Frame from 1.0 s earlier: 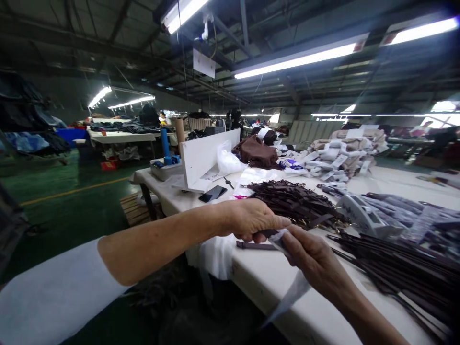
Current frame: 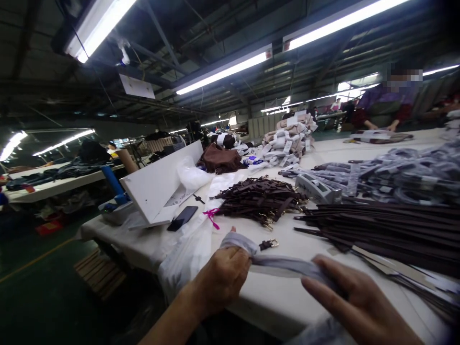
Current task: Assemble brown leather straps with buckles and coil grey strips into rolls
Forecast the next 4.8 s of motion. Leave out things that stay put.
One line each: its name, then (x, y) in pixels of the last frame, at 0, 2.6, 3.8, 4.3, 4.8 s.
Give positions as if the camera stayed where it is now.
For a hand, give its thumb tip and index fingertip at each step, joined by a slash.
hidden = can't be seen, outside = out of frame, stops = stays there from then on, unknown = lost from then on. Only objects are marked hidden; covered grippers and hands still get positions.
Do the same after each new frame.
strap in grey translucent sleeve: (262, 259) (243, 267) (239, 264) (265, 291) (297, 290)
left hand: (250, 264)/(254, 270) (244, 269)/(241, 277) (248, 258)/(249, 265) (275, 314)/(262, 322) outside/(297, 316)

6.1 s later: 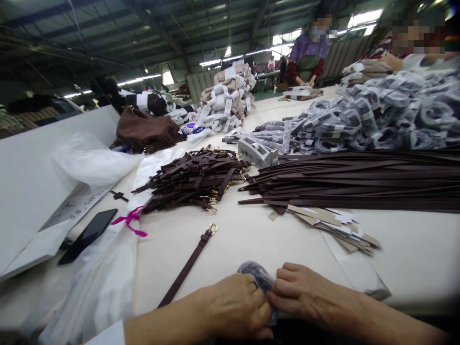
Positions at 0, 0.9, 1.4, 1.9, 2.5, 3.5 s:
strap in grey translucent sleeve: (257, 282) (249, 284) hidden hidden (203, 256) (227, 264)
paper band strip: hidden hidden hidden (310, 198) (249, 270) (244, 294)
left hand: (272, 342)/(258, 314) (256, 310)/(259, 297) unknown
right hand: (278, 314)/(275, 309) (277, 306)/(273, 301) (304, 234)/(295, 222) (318, 204)/(315, 211) (270, 283)/(258, 267) (269, 319)/(246, 302)

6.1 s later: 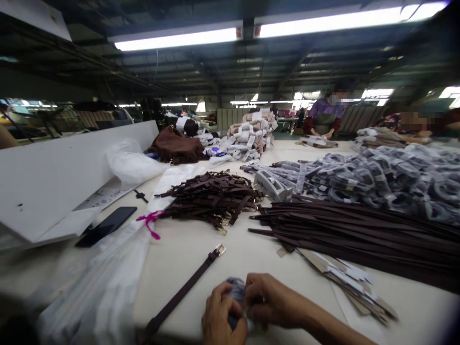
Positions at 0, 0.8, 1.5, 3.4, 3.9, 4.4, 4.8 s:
strap in grey translucent sleeve: (236, 297) (238, 302) (236, 299) hidden hidden (234, 278) (233, 281)
paper band strip: hidden (249, 320) hidden hidden hidden (243, 290) (241, 292)
left hand: (237, 322)/(242, 321) (239, 328)/(248, 319) (246, 333)/(254, 329) unknown
right hand: (257, 317)/(247, 322) (260, 319)/(246, 324) (253, 326)/(250, 329) (288, 181)/(288, 183) (290, 178)/(291, 180) (284, 199)/(285, 205) (244, 291)/(252, 309)

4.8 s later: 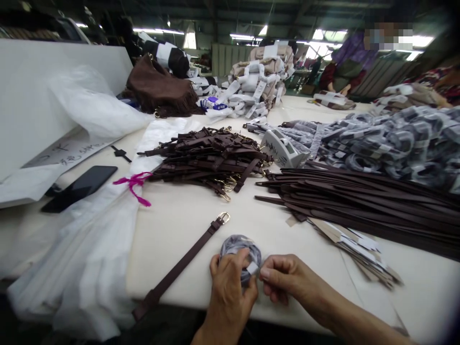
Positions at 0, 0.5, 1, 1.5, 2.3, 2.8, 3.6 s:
strap in grey translucent sleeve: (241, 257) (241, 256) (242, 260) (263, 279) outside (300, 302) (304, 329)
paper band strip: (252, 268) (255, 270) (257, 280) (259, 284) (289, 320) (298, 303) (299, 343)
left hand: (247, 276)/(248, 253) (250, 275)/(258, 273) (249, 284)/(257, 275) (267, 301)/(257, 274) (274, 291)/(288, 291) (308, 334)/(297, 296) outside/(310, 334)
right hand: (259, 272)/(266, 287) (258, 279)/(268, 295) (257, 288)/(265, 295) (270, 304)/(258, 285) (301, 342)/(268, 299) (343, 323)/(311, 283) outside/(312, 280)

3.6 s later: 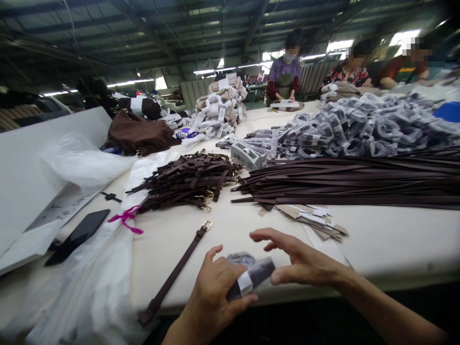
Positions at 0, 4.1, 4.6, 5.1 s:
long brown leather strap: hidden (307, 216) (277, 239) (269, 263)
right hand: (270, 285)/(251, 242) (426, 203)/(411, 204) (446, 202)/(422, 205) (275, 242)/(263, 226)

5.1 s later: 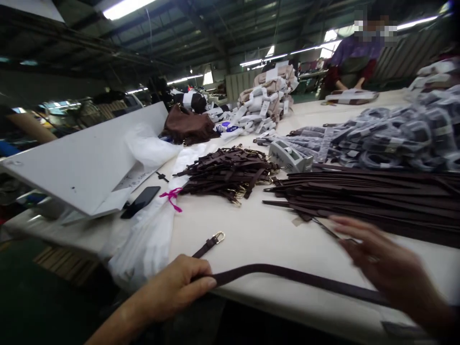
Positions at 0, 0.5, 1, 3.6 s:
long brown leather strap: (302, 278) (302, 260) (312, 257) (338, 276)
short brown strap with gold buckle: (201, 252) (178, 265) (215, 258) (313, 258)
left hand: (217, 285)/(204, 299) (213, 238)/(212, 236) (213, 216)/(211, 209) (323, 253)/(316, 265)
right hand: (313, 258)/(300, 236) (252, 245)/(247, 243) (256, 235)/(258, 246) (345, 206)/(312, 212)

